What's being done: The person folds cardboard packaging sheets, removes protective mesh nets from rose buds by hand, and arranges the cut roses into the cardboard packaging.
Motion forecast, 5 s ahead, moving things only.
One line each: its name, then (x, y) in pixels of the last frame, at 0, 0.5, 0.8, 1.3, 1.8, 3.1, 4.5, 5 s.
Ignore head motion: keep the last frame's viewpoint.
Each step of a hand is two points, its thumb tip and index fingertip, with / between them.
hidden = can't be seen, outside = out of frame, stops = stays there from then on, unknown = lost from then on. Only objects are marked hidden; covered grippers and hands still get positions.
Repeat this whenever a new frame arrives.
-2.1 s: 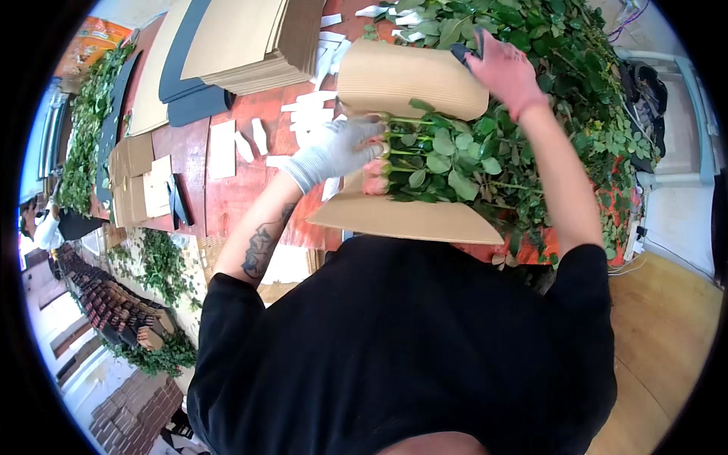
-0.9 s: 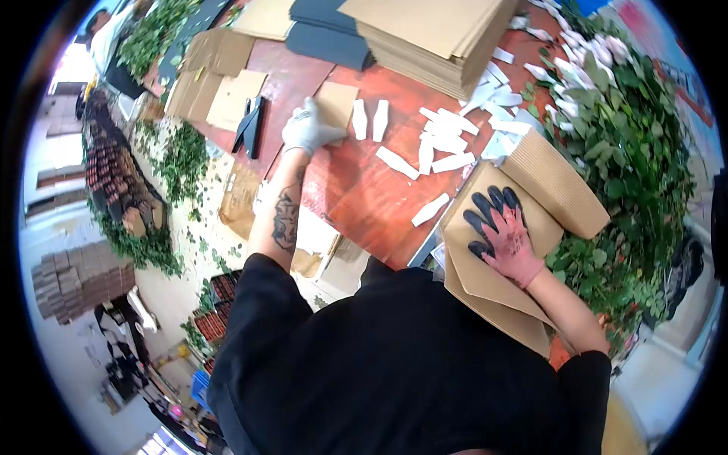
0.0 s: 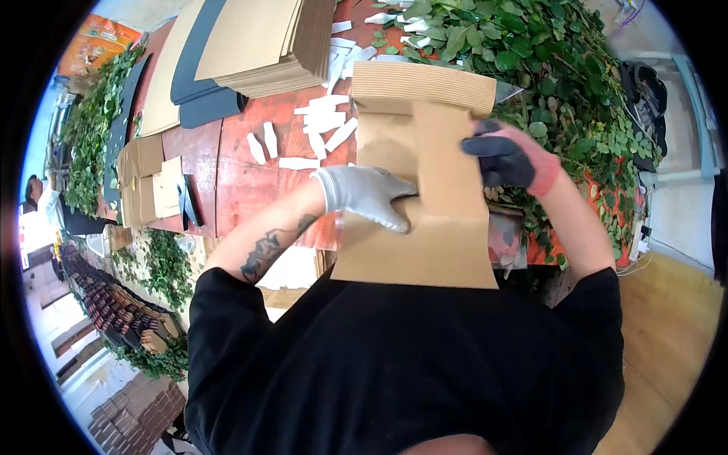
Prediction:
large corrugated cardboard wrapping sheet: (415, 182) (420, 140) (419, 139) (420, 142) (420, 140) (411, 142) (425, 152) (421, 136)
small cardboard divider piece: (447, 159) (400, 153) (390, 152) (391, 151) (393, 148) (403, 153) (393, 157) (393, 150)
left hand: (405, 235)/(409, 205) (387, 209)/(383, 199) (384, 205)/(384, 197) (384, 208)/(388, 193) (387, 210)/(392, 195) (311, 185)/(321, 179) (383, 219)/(384, 209) (387, 209)/(389, 200)
right hand: (468, 148)/(454, 148) (434, 147)/(441, 148) (417, 148)/(426, 158) (421, 144)/(423, 154) (418, 153)/(429, 155) (430, 188)/(413, 153) (423, 185)/(402, 151) (434, 153)/(411, 121)

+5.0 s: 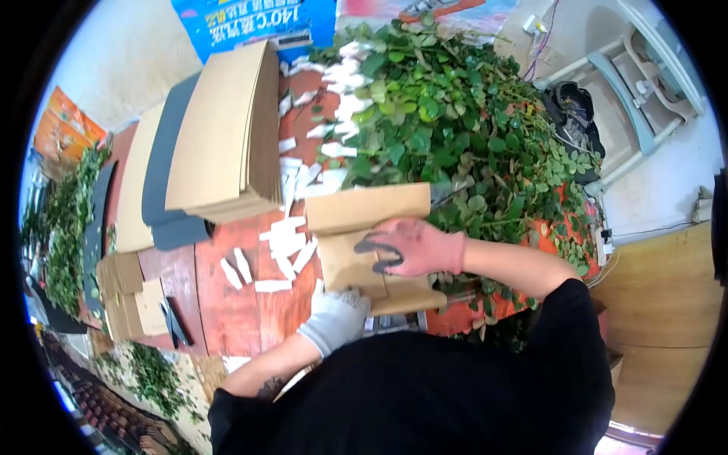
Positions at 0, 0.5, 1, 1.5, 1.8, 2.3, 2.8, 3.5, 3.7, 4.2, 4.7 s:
bunch of pink roses: hidden (396, 84) (449, 23) (411, 96) (403, 114) (649, 80) (574, 25) (431, 64) (408, 61) (475, 51) (559, 4)
leafy rose stem: hidden hidden hidden hidden hidden hidden (382, 50) (410, 5) (402, 4) (388, 23) (385, 26)
left hand: (358, 318)/(358, 310) (363, 320)/(363, 302) (399, 223)/(400, 187) (368, 126)/(354, 112) (374, 104)/(373, 95) (303, 112)/(312, 107) (362, 68)/(357, 50) outside outside (364, 24)/(363, 20) (477, 1)/outside
right hand: (386, 269)/(362, 246) (408, 90)/(398, 75) (465, 44)/(456, 31) (431, 91)/(421, 74) (424, 108)/(410, 88) (658, 71)/(663, 71) (585, 40)/(592, 23) (455, 60)/(443, 47) (431, 58)/(425, 53) (496, 65)/(500, 48) (564, 37)/(559, 15)

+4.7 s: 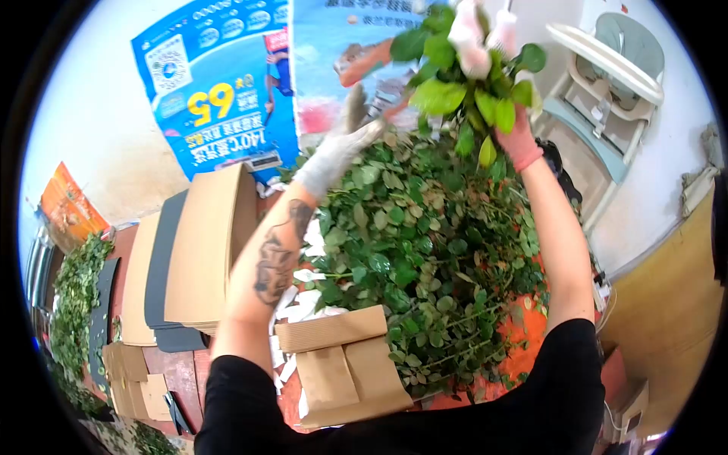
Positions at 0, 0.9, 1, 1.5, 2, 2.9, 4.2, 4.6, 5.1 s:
bunch of pink roses: (475, 80) (652, 133) (652, 118) (387, 351) (368, 368) (354, 374) (354, 372) (354, 369) (356, 364)
leafy rose stem: (328, 153) (318, 166) (349, 187) hidden hidden hidden hidden hidden hidden
white mesh bud net: hidden hidden hidden hidden hidden (329, 383) (328, 395) (321, 405) (329, 398)
left hand: (382, 123)/(361, 89) (277, 169)/(290, 169) (336, 212)/(330, 212) (354, 435)/(342, 408) (357, 426)/(344, 411) (325, 391)/(326, 367) (314, 401)/(317, 389) (313, 376)/(311, 373) (308, 366)/(308, 367)
right hand: (489, 115)/(478, 93) (652, 126)/(658, 118) (646, 127)/(651, 116) (434, 356)/(409, 329) (396, 375)/(383, 348) (377, 383)/(360, 368) (375, 393)/(354, 378) (358, 409)/(340, 391) (359, 400)/(345, 383)

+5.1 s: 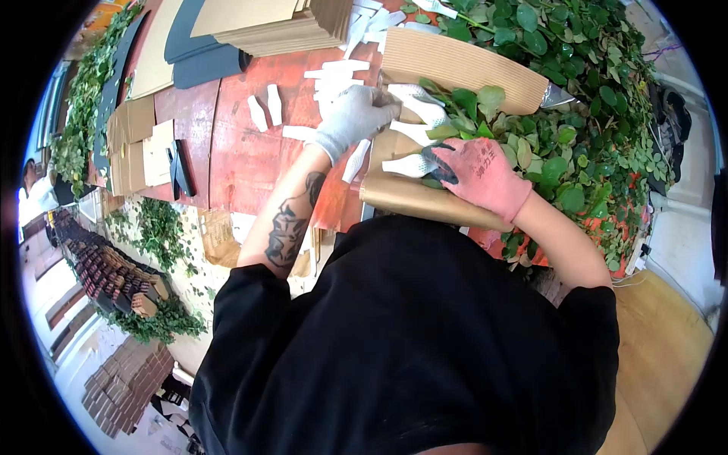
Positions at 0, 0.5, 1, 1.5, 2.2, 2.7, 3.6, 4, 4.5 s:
white mesh bud net: (409, 166) (405, 172) (404, 168) (350, 155) (298, 118) stops
white mesh bud net: (413, 132) (413, 132) (413, 132) (413, 132) (407, 151) (403, 154) hidden hidden hidden
white mesh bud net: (427, 110) (427, 110) (427, 110) (427, 110) (427, 110) (427, 110) (421, 119) (411, 134) (419, 134)
left hand: (397, 109)/(392, 112) (399, 111)/(386, 101) (382, 147)/(368, 141) (328, 153)/(332, 140) (410, 215)/(418, 176) (399, 156)/(396, 135) (425, 202)/(414, 172) (419, 195)/(417, 166) (398, 133)/(391, 128)
right hand: (446, 185)/(437, 154) (446, 186)/(435, 157) (434, 184)/(436, 169) (445, 183)/(439, 163) (444, 167)/(440, 136) (448, 174)/(438, 147) (449, 146)/(450, 118) (445, 154)/(433, 133) (455, 151)/(447, 126)

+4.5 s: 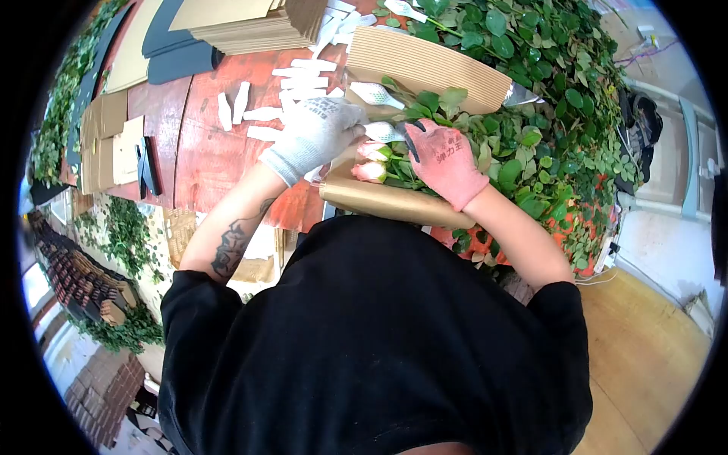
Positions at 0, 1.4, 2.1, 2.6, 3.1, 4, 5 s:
bunch of pink roses: (432, 139) (434, 147) (431, 143) (429, 152) (428, 154) (427, 155) (452, 161)
white mesh bud net: (374, 94) (374, 94) (374, 94) (363, 106) (376, 103) (368, 104) (411, 89)
left hand: (360, 130)/(354, 126) (380, 191)/(380, 160) (360, 150)/(380, 148) (377, 167)/(377, 157) (374, 164)/(376, 153) (379, 166)/(381, 152) (388, 182)/(385, 162)
right hand: (417, 149)/(409, 125) (416, 149)/(402, 131) (397, 183)/(404, 167) (412, 120)/(409, 106) (421, 128)/(407, 98) (415, 138)/(417, 102) (450, 127)/(451, 100)

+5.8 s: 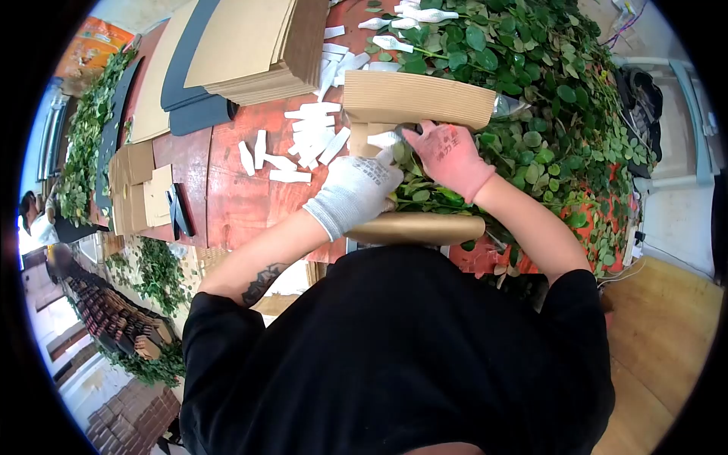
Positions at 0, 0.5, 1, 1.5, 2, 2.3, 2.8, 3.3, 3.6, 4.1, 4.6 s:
bunch of pink roses: (435, 180) (432, 182) (430, 184) (431, 186) (446, 188) (455, 179) (459, 176) (461, 178) (461, 177) (456, 172) (463, 176)
white mesh bud net: (384, 140) (385, 145) (389, 145) (362, 143) hidden hidden hidden hidden hidden hidden hidden
single rose with netted bud: hidden hidden hidden hidden (486, 22) (478, 30) (494, 11) hidden (647, 22) hidden hidden
single rose with netted bud: hidden hidden hidden hidden hidden hidden hidden hidden hidden (464, 16) outside
left hand: (390, 202)/(388, 178) (385, 208)/(385, 185) (379, 151)/(381, 141) (332, 144)/(333, 138) (398, 175)/(402, 145) (398, 197)/(399, 152) (396, 205)/(398, 156) stops
right hand: (429, 150)/(410, 132) (429, 160)/(407, 137) (425, 155)/(408, 138) (431, 153)/(411, 131) (447, 157)/(431, 128) (474, 45)/(464, 37) (519, 21)/(512, 19) unknown

